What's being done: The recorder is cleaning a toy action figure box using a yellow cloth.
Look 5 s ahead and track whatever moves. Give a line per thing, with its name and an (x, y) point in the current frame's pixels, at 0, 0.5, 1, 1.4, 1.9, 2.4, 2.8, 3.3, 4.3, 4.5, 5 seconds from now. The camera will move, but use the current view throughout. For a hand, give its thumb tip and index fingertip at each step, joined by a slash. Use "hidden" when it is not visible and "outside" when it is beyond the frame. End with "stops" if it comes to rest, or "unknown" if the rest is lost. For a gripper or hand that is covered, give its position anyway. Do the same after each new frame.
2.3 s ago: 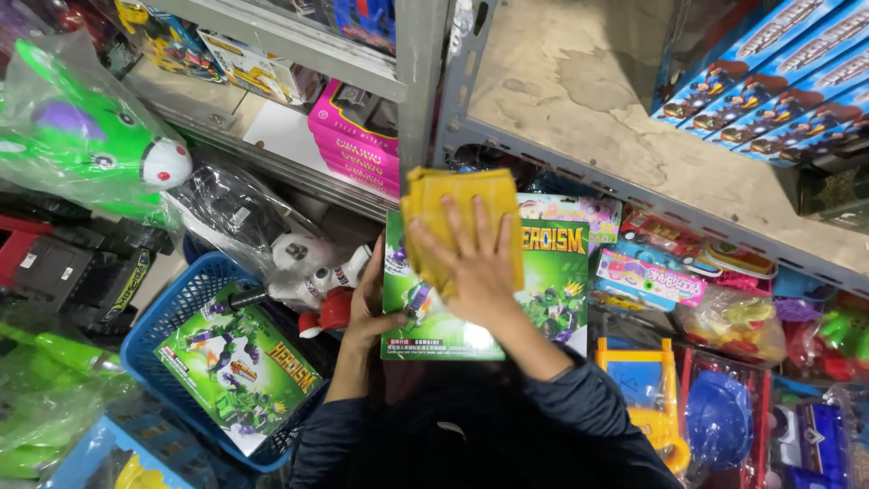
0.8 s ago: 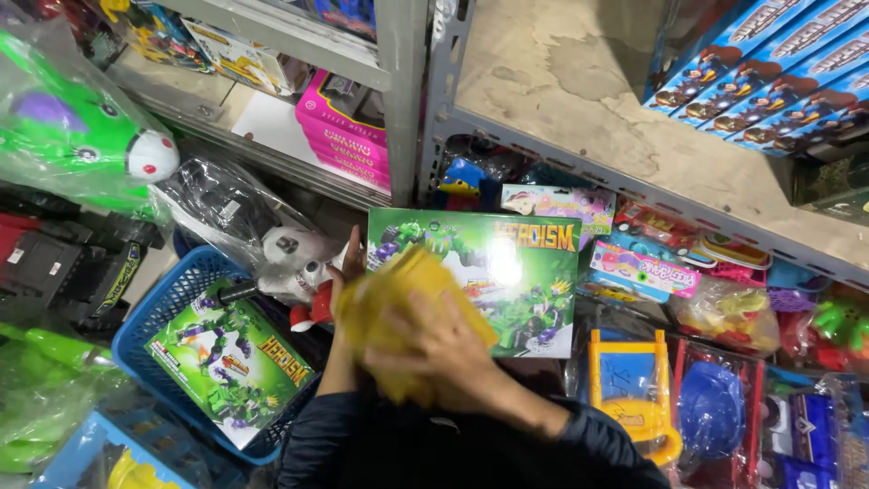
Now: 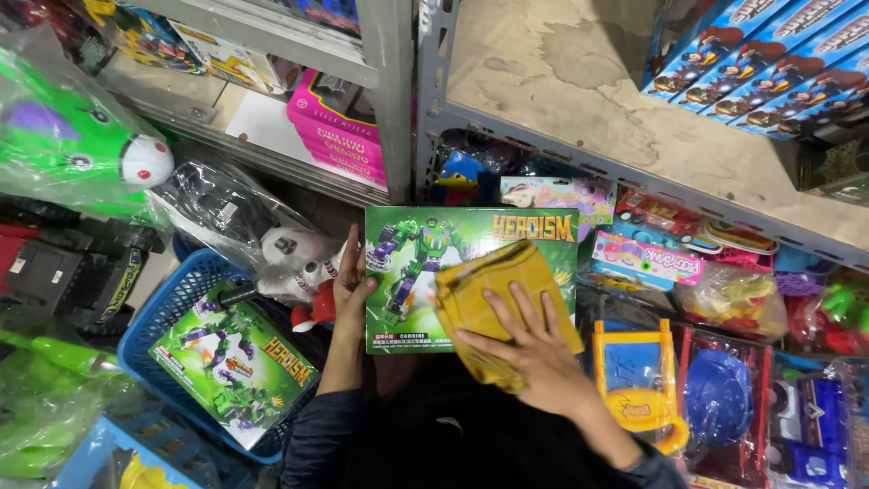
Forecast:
yellow cloth: (505, 310) (526, 278) (495, 331) (478, 296) (449, 241) (496, 220) (538, 262) (531, 304) (437, 220) (450, 227) (549, 258)
left hand: (378, 281)/(354, 229) (367, 275)/(343, 231) (371, 275)/(348, 231) (366, 278)/(344, 236) (368, 282)/(345, 236) (366, 292)/(336, 233) (370, 287)/(341, 229) (367, 280)/(341, 230) (375, 304)/(342, 237) stops
right hand: (491, 377)/(459, 335) (475, 341)/(477, 280) (499, 366)/(456, 349) (455, 356)/(430, 309) (415, 312)/(394, 273) (480, 273)/(453, 217) (517, 304)/(496, 260) (491, 355)/(482, 307) (423, 274)/(390, 224) (439, 278)/(412, 247) (505, 300)/(506, 254)

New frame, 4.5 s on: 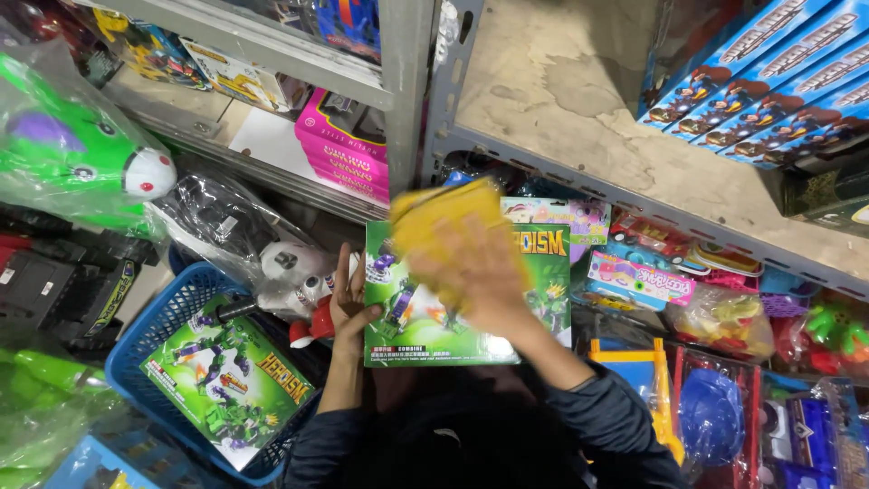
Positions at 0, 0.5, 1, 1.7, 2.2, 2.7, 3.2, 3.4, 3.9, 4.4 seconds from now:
yellow cloth: (455, 238) (551, 269) (482, 326) (476, 260) (572, 256) (793, 271) (694, 301) (637, 272) (530, 260) (540, 239)
green Heroism toy box: (467, 293) (468, 293) (468, 291) (483, 276) (517, 281) (623, 292) (551, 295) (495, 285) (476, 288) (468, 289)
left hand: (381, 312)/(346, 245) (376, 309)/(348, 245) (371, 295)/(346, 246) (400, 292)/(396, 226) (489, 305)/(458, 210) (517, 303)/(493, 243) (452, 301)/(430, 246) (409, 303)/(383, 256) (397, 309)/(369, 265) (389, 308)/(366, 264)
right hand: (443, 288)/(417, 256) (508, 311)/(509, 265) (464, 371)/(436, 341) (459, 325)/(449, 270) (528, 343)/(565, 264) (764, 353)/(740, 301) (686, 325)/(659, 285) (652, 305)/(633, 291) (492, 299)/(498, 248) (493, 268)/(494, 226)

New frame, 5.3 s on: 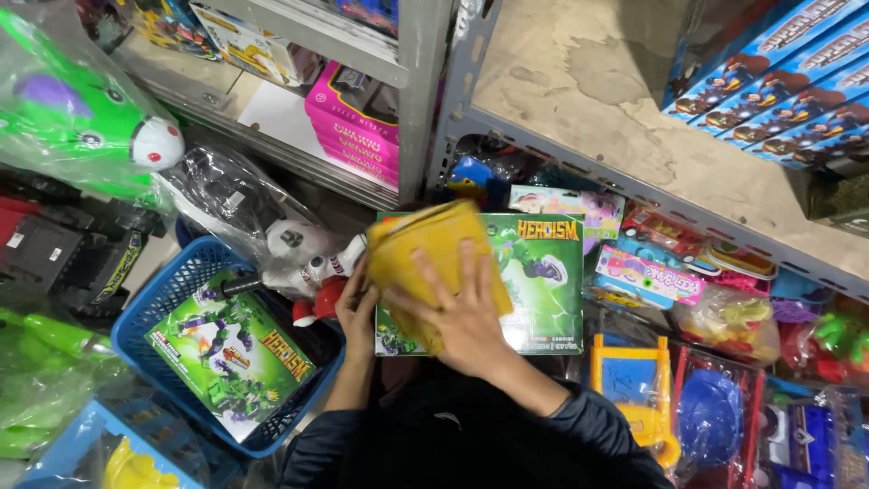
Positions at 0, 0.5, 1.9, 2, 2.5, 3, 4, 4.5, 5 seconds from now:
yellow cloth: (434, 269) (440, 220) (486, 332) (499, 333) (553, 294) (510, 325) (510, 221) (440, 247) (427, 310)
left hand: (377, 289)/(366, 259) (368, 279)/(364, 254) (379, 285)/(369, 246) (379, 286)/(369, 247) (387, 294)/(371, 253) (409, 293)/(375, 248) (378, 278)/(378, 251) (353, 286)/(372, 254) (335, 281)/(372, 248)
right hand: (428, 303)/(412, 264) (402, 275)/(380, 239) (493, 387)/(446, 373) (505, 397)/(456, 370) (505, 348)/(508, 298) (476, 378)/(482, 324) (457, 271)/(445, 232) (431, 308)/(401, 265) (450, 346)/(400, 331)

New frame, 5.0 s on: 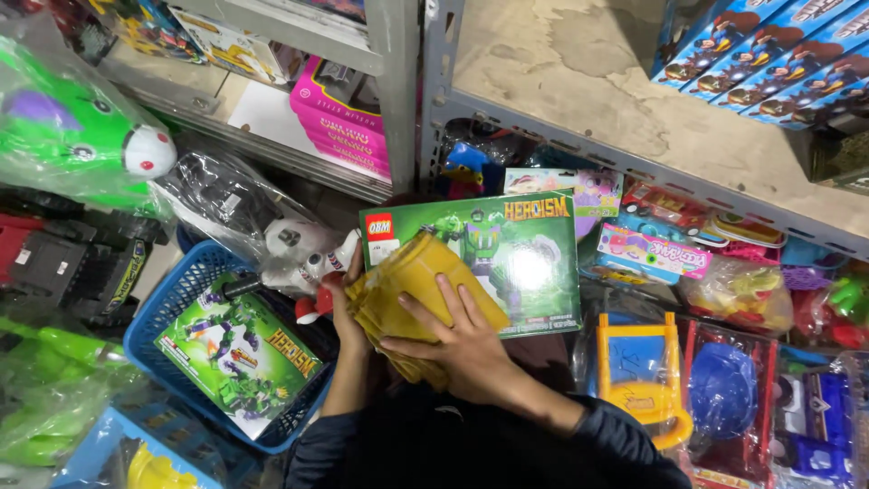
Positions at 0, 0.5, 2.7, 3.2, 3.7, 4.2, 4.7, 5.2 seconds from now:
yellow cloth: (421, 302) (442, 327) hidden hidden hidden hidden hidden hidden
green Heroism toy box: (471, 269) (472, 273) (476, 266) (486, 228) (546, 254) (674, 102) outside outside
left hand: (327, 278)/(363, 244) (372, 270)/(364, 243) (376, 265)/(360, 236) (372, 239)/(352, 204) (410, 202)/(405, 157) (525, 258)/(502, 144) (516, 61)/outside (513, 51)/outside
right hand: (445, 337)/(394, 324) (465, 369)/(418, 360) unknown

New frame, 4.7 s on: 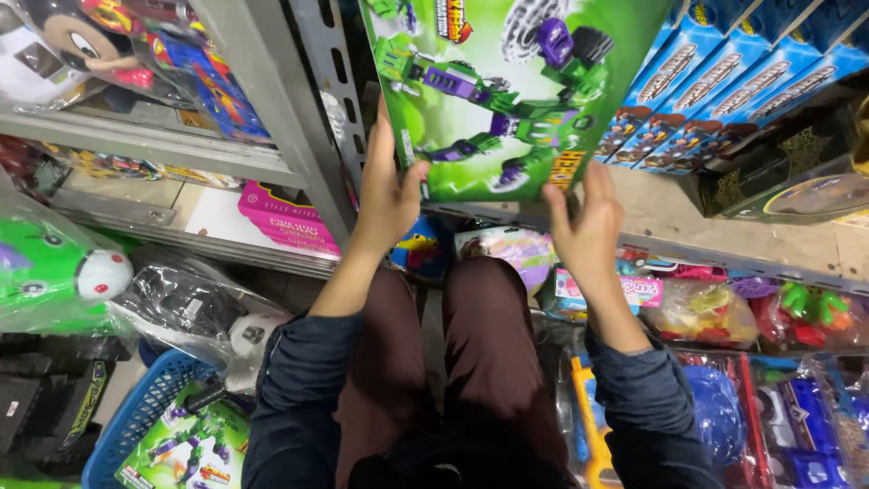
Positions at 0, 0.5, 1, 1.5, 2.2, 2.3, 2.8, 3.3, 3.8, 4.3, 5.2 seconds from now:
green Heroism toy box: (505, 88) (500, 53) (499, 12) outside outside outside outside outside hidden hidden hidden
green Heroism toy box: (187, 446) (187, 446) (187, 446) (187, 446) (187, 446) (187, 446) (187, 446) (187, 446) (187, 446) outside outside
left hand: (429, 158)/(388, 93) (432, 145)/(391, 84) (443, 56)/(404, 4) (480, 12)/outside outside outside outside (422, 166)/(418, 133) (194, 458)/(191, 423) outside outside
right hand: (548, 182)/(572, 158) (538, 131)/(568, 104) (533, 75)/(569, 55) (516, 58)/(610, 12) (527, 21)/outside (524, 20)/outside outside (481, 157)/(491, 115) (280, 345)/(274, 323) (249, 456)/(259, 434) (311, 433)/(279, 404)

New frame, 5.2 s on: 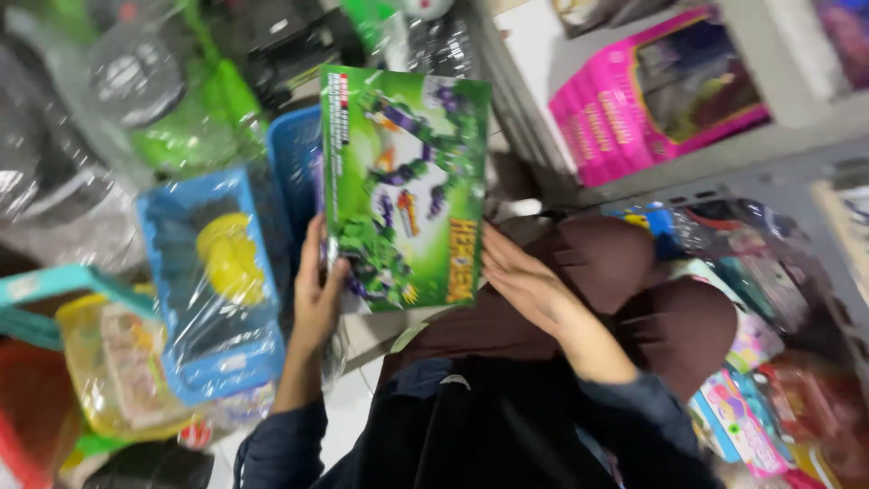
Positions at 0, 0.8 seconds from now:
green Heroism toy box: (405, 190) (664, 274)
left hand: (346, 261)/(322, 217) (561, 272)/(572, 230)
right hand: (497, 277)/(484, 228) outside

